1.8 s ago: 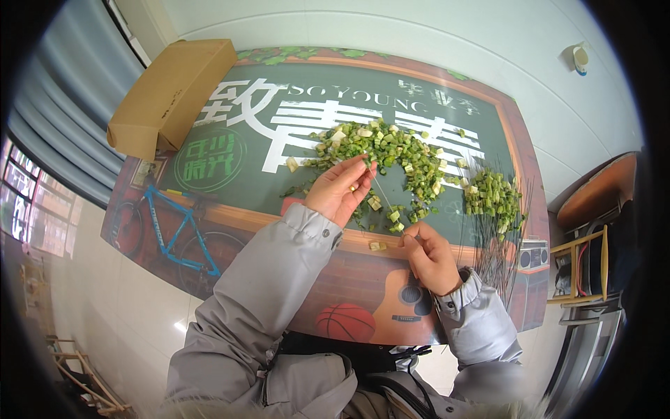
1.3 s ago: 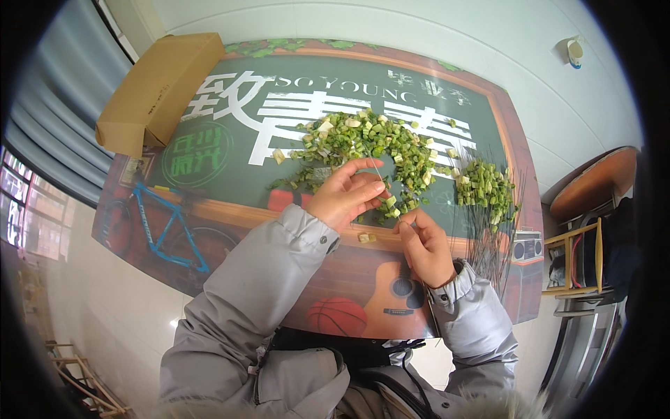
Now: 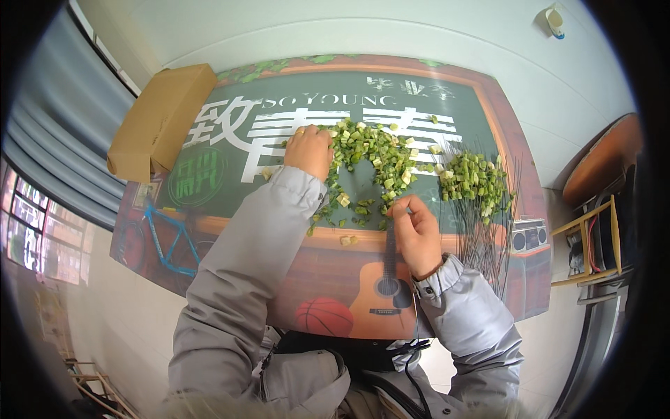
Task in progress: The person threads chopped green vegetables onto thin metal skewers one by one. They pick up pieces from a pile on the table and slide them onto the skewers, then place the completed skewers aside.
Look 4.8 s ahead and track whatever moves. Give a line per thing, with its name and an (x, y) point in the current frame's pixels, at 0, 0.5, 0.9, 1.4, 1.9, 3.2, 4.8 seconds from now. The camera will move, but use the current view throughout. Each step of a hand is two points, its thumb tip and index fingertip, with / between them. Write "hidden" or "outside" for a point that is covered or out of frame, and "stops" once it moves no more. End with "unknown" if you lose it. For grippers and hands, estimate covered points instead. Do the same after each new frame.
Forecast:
thin metal skewer with vegetable pieces: (389, 208) (388, 208) (386, 210) (365, 230) (365, 231) (386, 210) hidden
left hand: (329, 149)/(328, 143) (331, 148)/(328, 141) (311, 163)/(316, 157) (306, 161)/(316, 166) (309, 164)/(318, 166) (313, 163)/(322, 173) (322, 176)/(324, 163)
right hand: (397, 205)/(392, 214) (396, 206)/(391, 215) (392, 214)/(386, 223) (375, 242)/(370, 245) (373, 240)/(369, 245) (394, 210)/(389, 217) outside

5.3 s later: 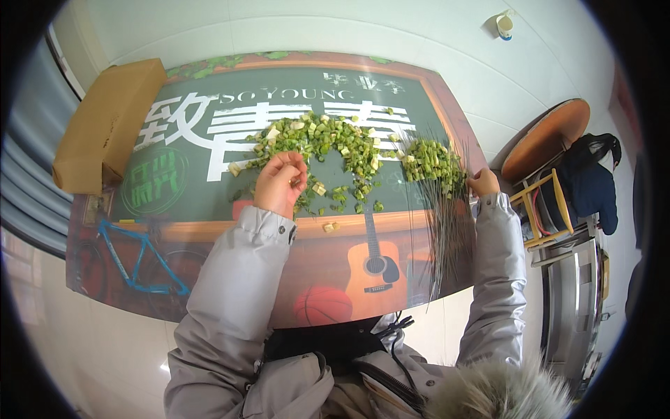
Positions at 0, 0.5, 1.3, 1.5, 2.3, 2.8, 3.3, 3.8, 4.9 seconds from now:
thin metal skewer with vegetable pieces: hidden hidden (409, 174) (374, 168) (378, 168) (364, 192) (356, 205) stops
chopped green vegetable piece: hidden hidden hidden hidden hidden (297, 149) (303, 149) (301, 148) (343, 185)
left hand: (297, 170)/(298, 158) (295, 167)/(295, 155) (277, 160)/(278, 149) (284, 164)/(289, 152) (319, 160)/(313, 154) (287, 153)/(292, 150) (293, 153)/(300, 147) (293, 153)/(300, 144) (338, 189)/(337, 182)
right hand: (468, 181)/(476, 182) (472, 180)/(475, 188) (421, 182)/(414, 176) (379, 171)/(377, 175) (387, 169)/(376, 179) (369, 196)/(365, 200) (362, 211)/(361, 212) stops

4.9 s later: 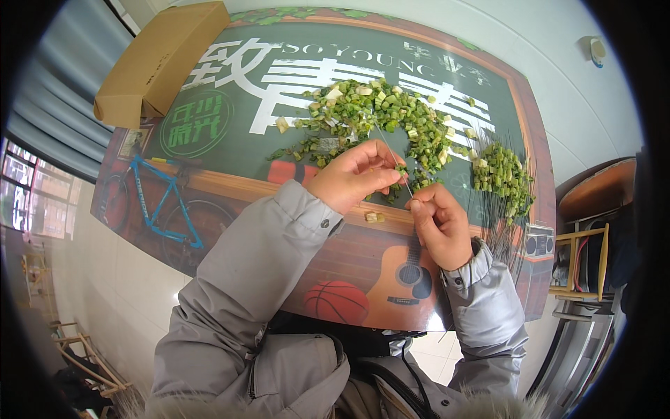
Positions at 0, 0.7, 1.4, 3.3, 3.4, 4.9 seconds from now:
thin metal skewer with vegetable pieces: (411, 197) (432, 180) (428, 180) (410, 199) (410, 198) (424, 183)
chopped green vegetable piece: (402, 173) hidden hidden (405, 190) (406, 191) hidden
left hand: (394, 176)/(396, 167) (366, 131)/(375, 136) (360, 107)/(364, 105) (384, 164)/(389, 156) (385, 165)/(388, 157) (363, 105)/(363, 102)
right hand: (414, 207)/(414, 210) (442, 179)/(437, 187) (434, 180)/(428, 186) (413, 210)/(413, 215) (414, 209)/(413, 215) (429, 186)/(425, 193)

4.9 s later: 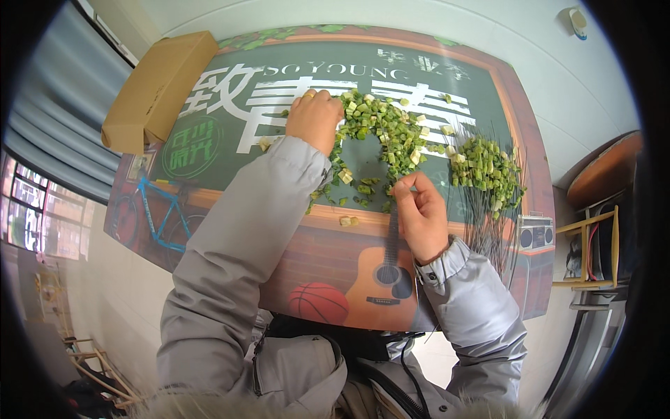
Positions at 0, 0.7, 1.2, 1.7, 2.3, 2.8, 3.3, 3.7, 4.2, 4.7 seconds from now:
thin metal skewer with vegetable pieces: (394, 184) (382, 195) (374, 203) (374, 203) (375, 204) (378, 200) (381, 196) (399, 186) (396, 184) (394, 185)
chopped green vegetable piece: hidden hidden (326, 131) (328, 132) (334, 137) (357, 155) (366, 164) hidden hidden hidden
left hand: (336, 117)/(336, 114) (339, 109)/(343, 101) (315, 132)/(326, 131) (317, 133)/(327, 133) (321, 138)/(330, 138) (347, 156)/(357, 156) (354, 163)/(364, 164) (354, 161)/(364, 163) (344, 134)/(340, 125) (349, 137)/(340, 126)

